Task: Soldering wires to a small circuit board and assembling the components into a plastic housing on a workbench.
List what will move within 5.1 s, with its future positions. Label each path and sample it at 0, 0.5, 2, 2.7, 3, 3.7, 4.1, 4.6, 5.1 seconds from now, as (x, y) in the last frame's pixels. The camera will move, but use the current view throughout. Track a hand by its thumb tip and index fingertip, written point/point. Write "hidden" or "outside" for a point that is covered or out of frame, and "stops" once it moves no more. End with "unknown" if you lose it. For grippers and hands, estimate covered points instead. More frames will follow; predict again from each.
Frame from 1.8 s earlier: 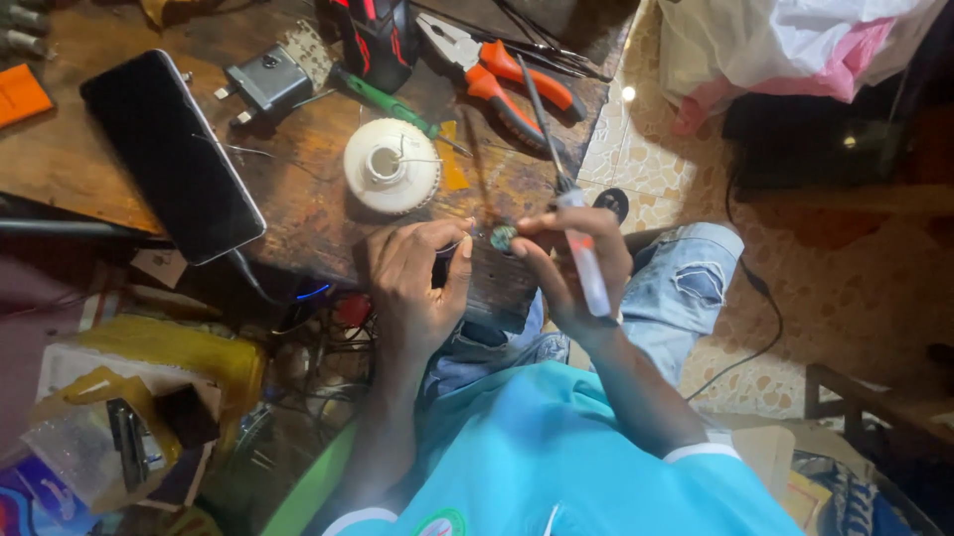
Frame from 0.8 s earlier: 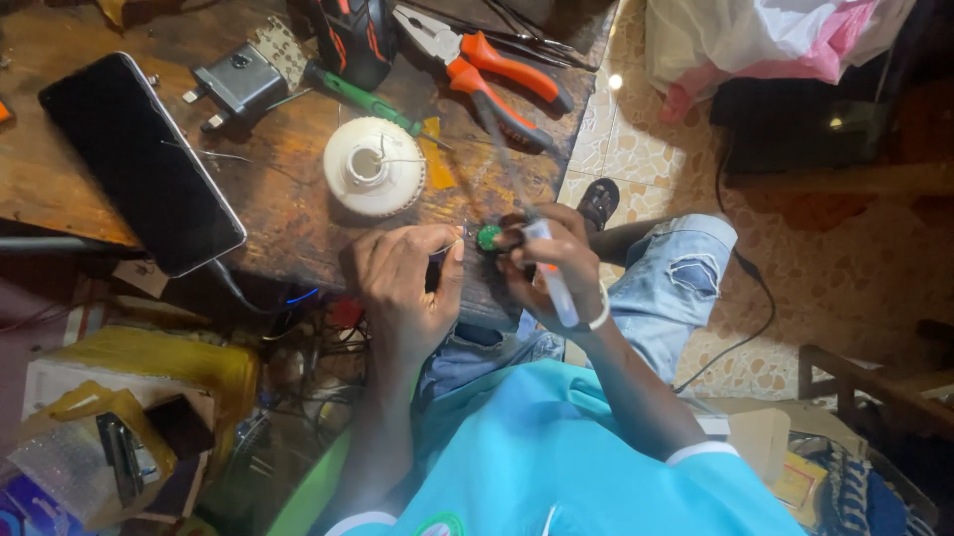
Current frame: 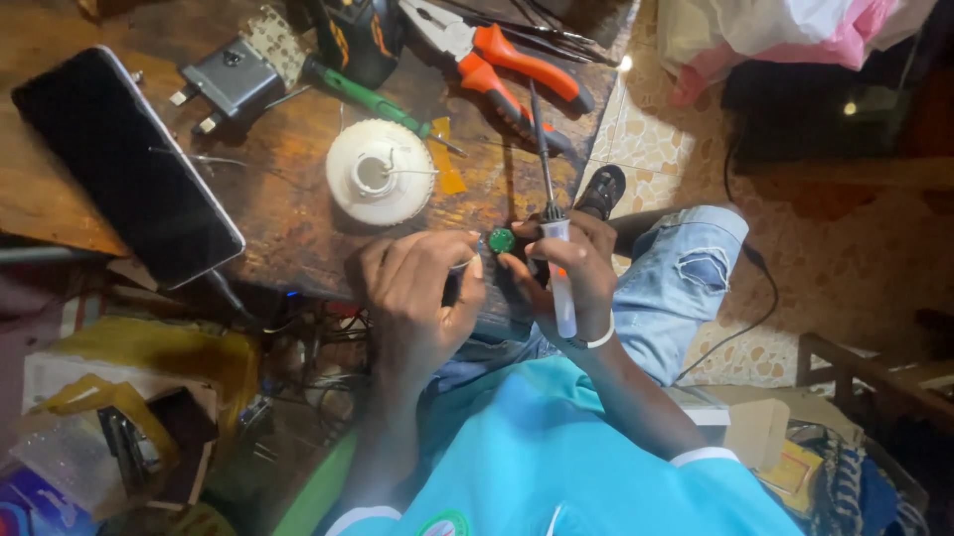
soldering iron: (555, 232) (556, 223) (610, 393) (601, 341) (595, 303) (602, 357) (602, 350) (553, 266) (549, 246)
small round green circuit board: (501, 240) (498, 241) (566, 358) (556, 323) (552, 300) (556, 315) (549, 322) (502, 275) (502, 253)
left hand: (481, 258)/(477, 259) (476, 268)/(470, 272) (475, 260)/(476, 261) (482, 273)/(474, 270) (486, 283)/(478, 280) (488, 273)/(485, 271) (491, 276)/(487, 279) (494, 284)/(485, 295) (499, 260)/(496, 259)
right hand: (506, 255)/(524, 252) (511, 248)/(530, 245) (591, 376)/(589, 416) (568, 354)/(571, 376) (554, 325)/(564, 341) (578, 375)/(575, 389) (574, 362)/(572, 377) (520, 313)/(508, 296) (518, 259)/(516, 257)

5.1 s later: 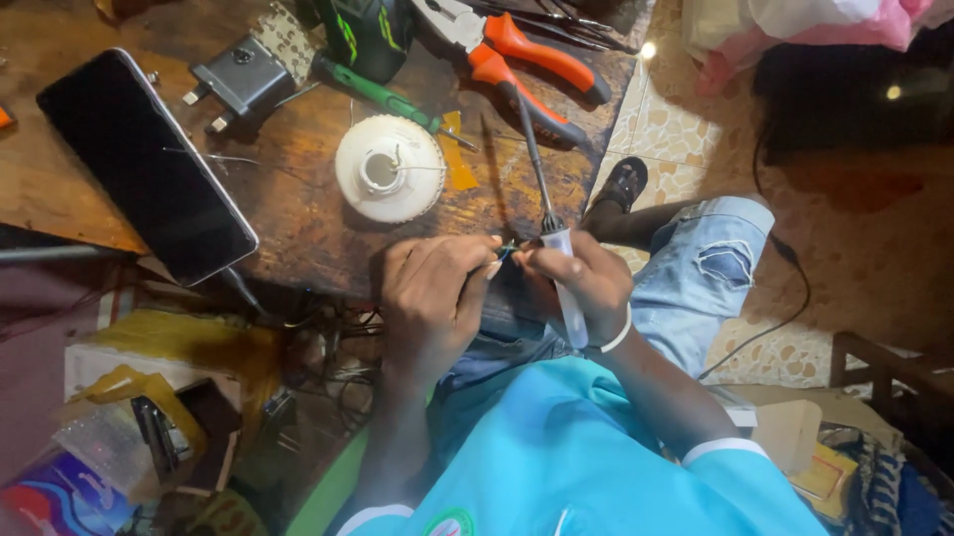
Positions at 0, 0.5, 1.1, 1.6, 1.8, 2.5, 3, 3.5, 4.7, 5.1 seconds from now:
soldering iron: (556, 243) (550, 229) (627, 289) (623, 307) (621, 310) (619, 308) (625, 312) (620, 310) (623, 307) (621, 276)
right hand: (524, 256)/(521, 254) (524, 242)/(516, 247) (621, 302)/(649, 265) (629, 308)/(664, 273) (628, 307)/(662, 271) (624, 308)/(653, 271) (625, 316)/(652, 279) (622, 316)/(646, 278) (623, 319)/(641, 279) (601, 337)/(605, 285)

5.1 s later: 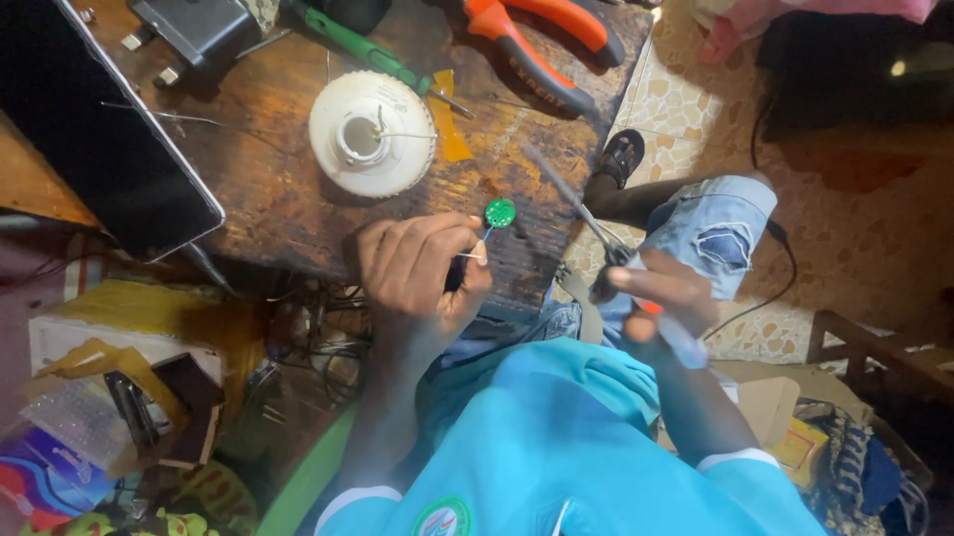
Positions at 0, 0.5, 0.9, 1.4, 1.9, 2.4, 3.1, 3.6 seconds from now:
soldering iron: (626, 265) (542, 206) (544, 205) (597, 213) (590, 235) (563, 231) (635, 267) (675, 292)
small round green circuit board: (499, 213) (494, 210) (493, 209) (541, 228) (532, 230) (522, 238) stops
pink battery with thin wires: (458, 268) (449, 264) (453, 269) (453, 276) (457, 279) (455, 279) (438, 278) (471, 274)
left hand: (487, 247)/(483, 248) (479, 244)/(476, 241) (487, 248)/(480, 243) (487, 257)/(484, 255) (490, 260)/(485, 259) (488, 259)/(483, 255) (522, 282)/(508, 283) (534, 273)/(520, 274)
right hand: (601, 329)/(608, 273) (501, 217)/(507, 228) (509, 227)/(507, 220) (554, 237)/(555, 230) (549, 260)/(555, 249) (528, 259)/(530, 243) (606, 290)/(646, 242) (682, 312)/(689, 275)

